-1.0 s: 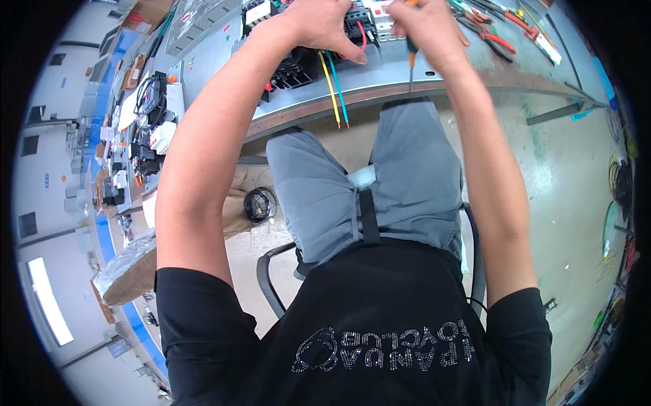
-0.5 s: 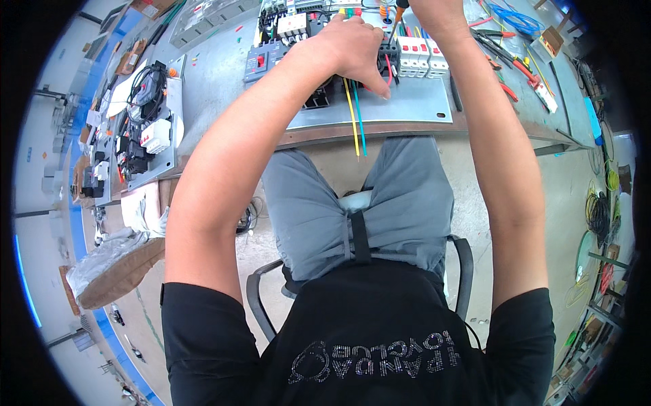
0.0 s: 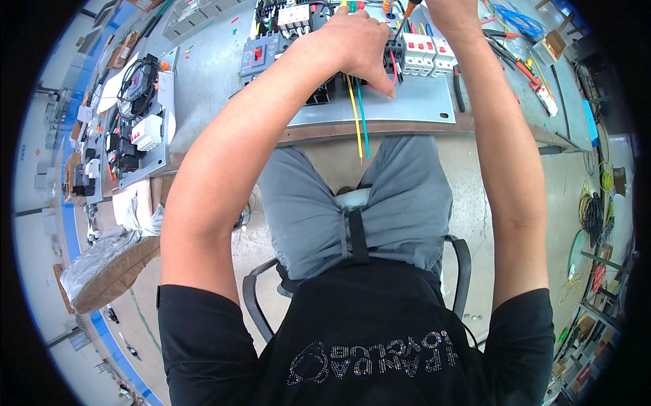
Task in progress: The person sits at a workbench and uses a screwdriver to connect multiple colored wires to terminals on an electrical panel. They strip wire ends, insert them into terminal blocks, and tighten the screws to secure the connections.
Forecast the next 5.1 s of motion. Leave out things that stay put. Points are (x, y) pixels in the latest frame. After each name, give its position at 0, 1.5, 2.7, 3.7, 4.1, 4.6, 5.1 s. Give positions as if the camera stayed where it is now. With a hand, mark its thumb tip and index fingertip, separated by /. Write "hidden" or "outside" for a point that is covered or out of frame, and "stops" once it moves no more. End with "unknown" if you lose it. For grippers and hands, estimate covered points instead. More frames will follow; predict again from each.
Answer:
screwdriver with orange and dark green handle: (410, 8) (405, 21) (406, 15) (407, 17) (404, 16) (404, 15) (409, 14)
right hand: outside outside outside (412, 3)/outside outside (399, 5)/outside (401, 3)/outside

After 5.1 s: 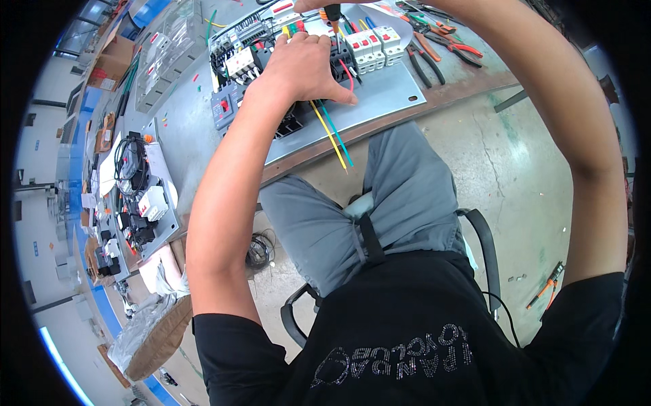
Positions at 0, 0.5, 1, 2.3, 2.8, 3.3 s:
screwdriver with orange and dark green handle: (335, 21) (330, 26) (332, 23) (331, 25) (338, 27) (341, 34)
right hand: (322, 15)/outside (319, 15)/outside (336, 8)/outside (341, 15)/(341, 1) (341, 17)/(352, 6) (358, 19)/(359, 13)

